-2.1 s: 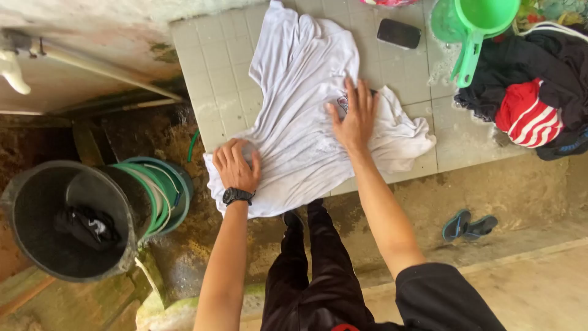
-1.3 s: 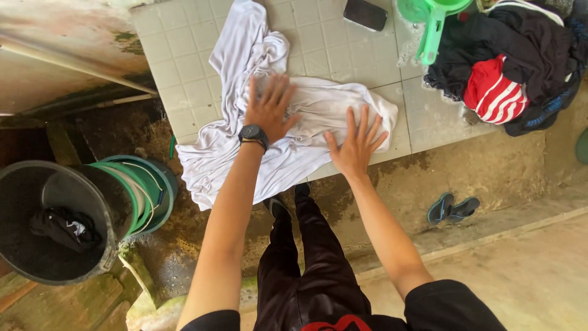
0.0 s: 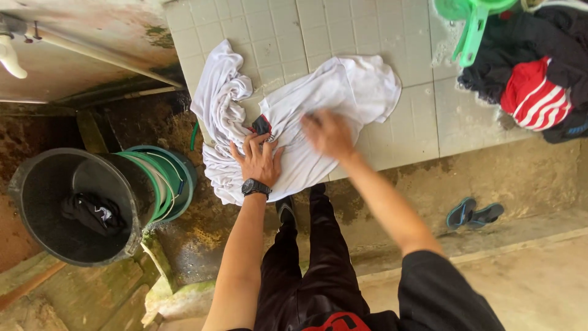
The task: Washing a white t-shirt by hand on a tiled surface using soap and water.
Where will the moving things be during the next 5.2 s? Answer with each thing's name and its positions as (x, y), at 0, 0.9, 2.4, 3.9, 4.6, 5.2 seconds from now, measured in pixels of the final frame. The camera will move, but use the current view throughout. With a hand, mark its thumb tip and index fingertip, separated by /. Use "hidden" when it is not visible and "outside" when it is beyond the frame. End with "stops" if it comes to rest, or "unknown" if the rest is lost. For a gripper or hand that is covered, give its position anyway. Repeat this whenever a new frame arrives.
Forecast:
white t-shirt: (289, 124) (283, 117) (284, 127) (275, 133) (271, 125) (289, 96)
black scrub brush: (314, 122) (268, 115) (300, 155) (420, 63) stops
left hand: (279, 148)/(272, 148) (271, 152)/(265, 148) (271, 151)/(264, 150) (278, 153)/(266, 142) (275, 107)/(259, 113) (286, 119)/(263, 80)
right hand: (302, 127)/(300, 115) (261, 127)/(256, 113) (288, 156)/(285, 147) (299, 115)/(317, 90) (326, 80)/(295, 86) (338, 67)/(322, 69)

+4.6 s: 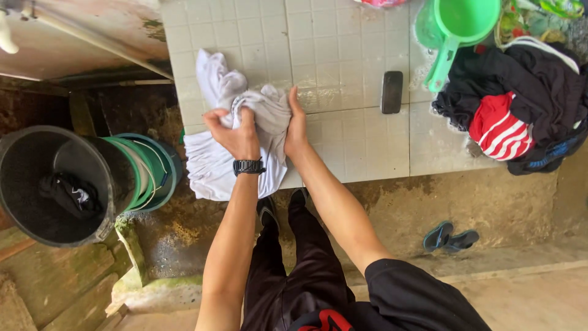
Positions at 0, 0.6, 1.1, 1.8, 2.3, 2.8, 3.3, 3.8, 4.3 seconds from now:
white t-shirt: (239, 127) (250, 101) (258, 100) (257, 89) (254, 84) (250, 85) (257, 94) (254, 88) (257, 98)
left hand: (243, 109)/(227, 114) (246, 121)/(228, 81) (242, 101)/(234, 112) (258, 104)/(256, 103) (257, 88)/(246, 73) (249, 91)/(242, 79) (247, 81)/(245, 83) (258, 96)/(245, 77) (264, 143)/(263, 115)
right hand: (297, 90)/(267, 92) (301, 78)/(288, 78) (276, 77)/(301, 77) (280, 102)/(285, 86) (255, 83)/(268, 50) (254, 77)/(259, 62) (258, 60)/(267, 66) (262, 61)/(272, 63) (282, 112)/(287, 99)

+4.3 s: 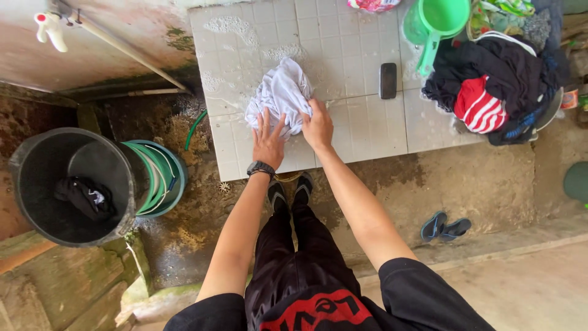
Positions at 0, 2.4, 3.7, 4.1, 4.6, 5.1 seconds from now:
white t-shirt: (280, 97) (286, 17) (274, 80) stops
green plastic water dipper: (439, 17) (439, 17) (419, 25) (430, 25) (350, 61) (188, 256)
left hand: (282, 139)/(282, 114) (166, 21)/outside (361, 97)/(358, 86) (374, 89)/(369, 82) (328, 116)/(301, 114) (198, 262)/(177, 254)
right hand: (301, 110)/(305, 99) outside (409, 63)/(394, 76) (411, 59)/(403, 67) (361, 102)/(356, 107) (230, 254)/(231, 250)

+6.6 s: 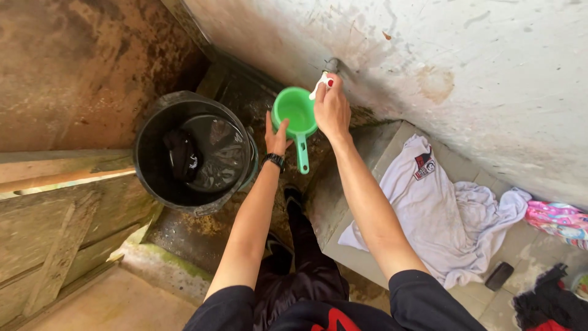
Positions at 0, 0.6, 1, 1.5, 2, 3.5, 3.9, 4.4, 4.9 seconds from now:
green plastic water dipper: (295, 113) (299, 98) (300, 97) (301, 96) (302, 99) (297, 104) (283, 124) (311, 202) (416, 258)
left hand: (286, 119)/(266, 110) (287, 106)/(271, 97) (288, 105)/(271, 95) (289, 106)/(272, 94) (289, 108)/(273, 96) (286, 114)/(268, 102) (273, 139)/(252, 124) (295, 211)/(279, 181) (372, 234)/(362, 208)
right hand: (318, 85)/(331, 74) (322, 86)/(322, 72) (322, 83)/(321, 72) (320, 84)/(320, 72) (335, 98)/(323, 79) (314, 99)/(329, 77) (302, 156)/(291, 158) (304, 241)/(300, 232) (393, 275)/(395, 272)

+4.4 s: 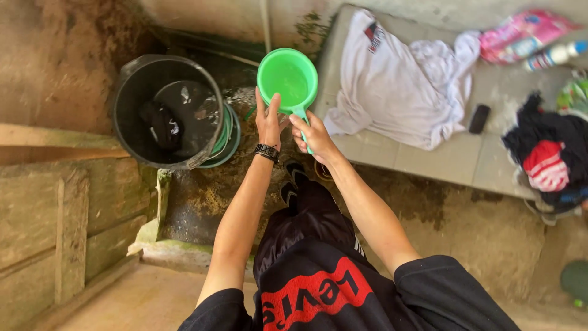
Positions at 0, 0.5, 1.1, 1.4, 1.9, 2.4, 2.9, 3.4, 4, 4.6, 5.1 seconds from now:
white t-shirt: (404, 83) (404, 83) (404, 83) (404, 83) (404, 83) (404, 83) (404, 83) (391, 93) (398, 99) (403, 98) (410, 94)
black scrub brush: (479, 119) (479, 119) (479, 119) (479, 119) (479, 119) (479, 119) (479, 111) (394, 122) (397, 119) (396, 111) (400, 105)
green plastic water dipper: (287, 80) (453, 109) (516, 66) (552, 56) (581, 65) outside (549, 93) stops
left hand: (277, 96)/(257, 88) (363, 111)/(348, 99) (391, 127)/(381, 101) (400, 125)/(392, 98) (438, 92)/(441, 78) (441, 101)/(451, 88) (391, 111)/(399, 99) (357, 132)/(366, 113) (353, 129)/(356, 118) (357, 123)/(355, 121) (361, 121)/(359, 120)
right hand: (293, 116)/(289, 116) (392, 131)/(394, 131) (431, 109)/(436, 107) (448, 104)/(456, 99) (472, 110)/(466, 112) (508, 106)/(483, 99) (444, 118)/(467, 111) (370, 127)/(380, 116) (378, 127)/(384, 120) (370, 120)/(374, 108) (376, 115)/(381, 103)

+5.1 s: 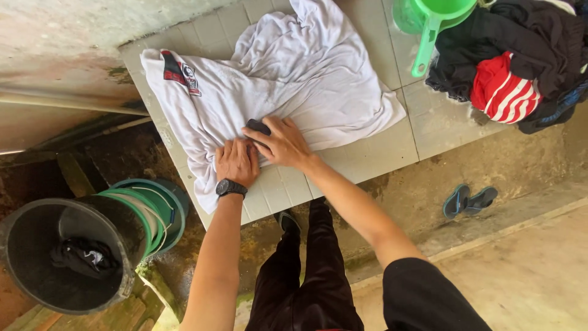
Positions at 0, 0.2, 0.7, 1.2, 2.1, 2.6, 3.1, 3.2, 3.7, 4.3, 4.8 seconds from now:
white t-shirt: (274, 92) (269, 106) (274, 111) (282, 105) (199, 40) (284, 106) (283, 107) (282, 104) (277, 108) (283, 106) (287, 101)
black scrub brush: (259, 130) (314, 70) (321, 147) (338, 156) (340, 2) (373, 146) (318, 101) (300, 96) (343, 104) (262, 139) (289, 106)
left hand: (252, 148)/(250, 148) (251, 151)/(248, 148) (244, 145)/(237, 151) (274, 167)/(255, 144) (109, 40)/(93, 35) (281, 184)/(273, 164) (228, 101)/(205, 86) (235, 106)/(210, 95) (195, 88)/(180, 82) (266, 138)/(260, 111) (264, 135)/(259, 109)
right hand: (264, 132)/(256, 117) (302, 79)/(300, 60) (314, 136)/(315, 117) (334, 145)/(338, 120) (340, 4)/outside (375, 135)/(375, 122) (316, 101)/(333, 81) (298, 99)/(315, 75) (339, 105)/(361, 88) (266, 137)/(268, 124) (290, 113)/(295, 100)

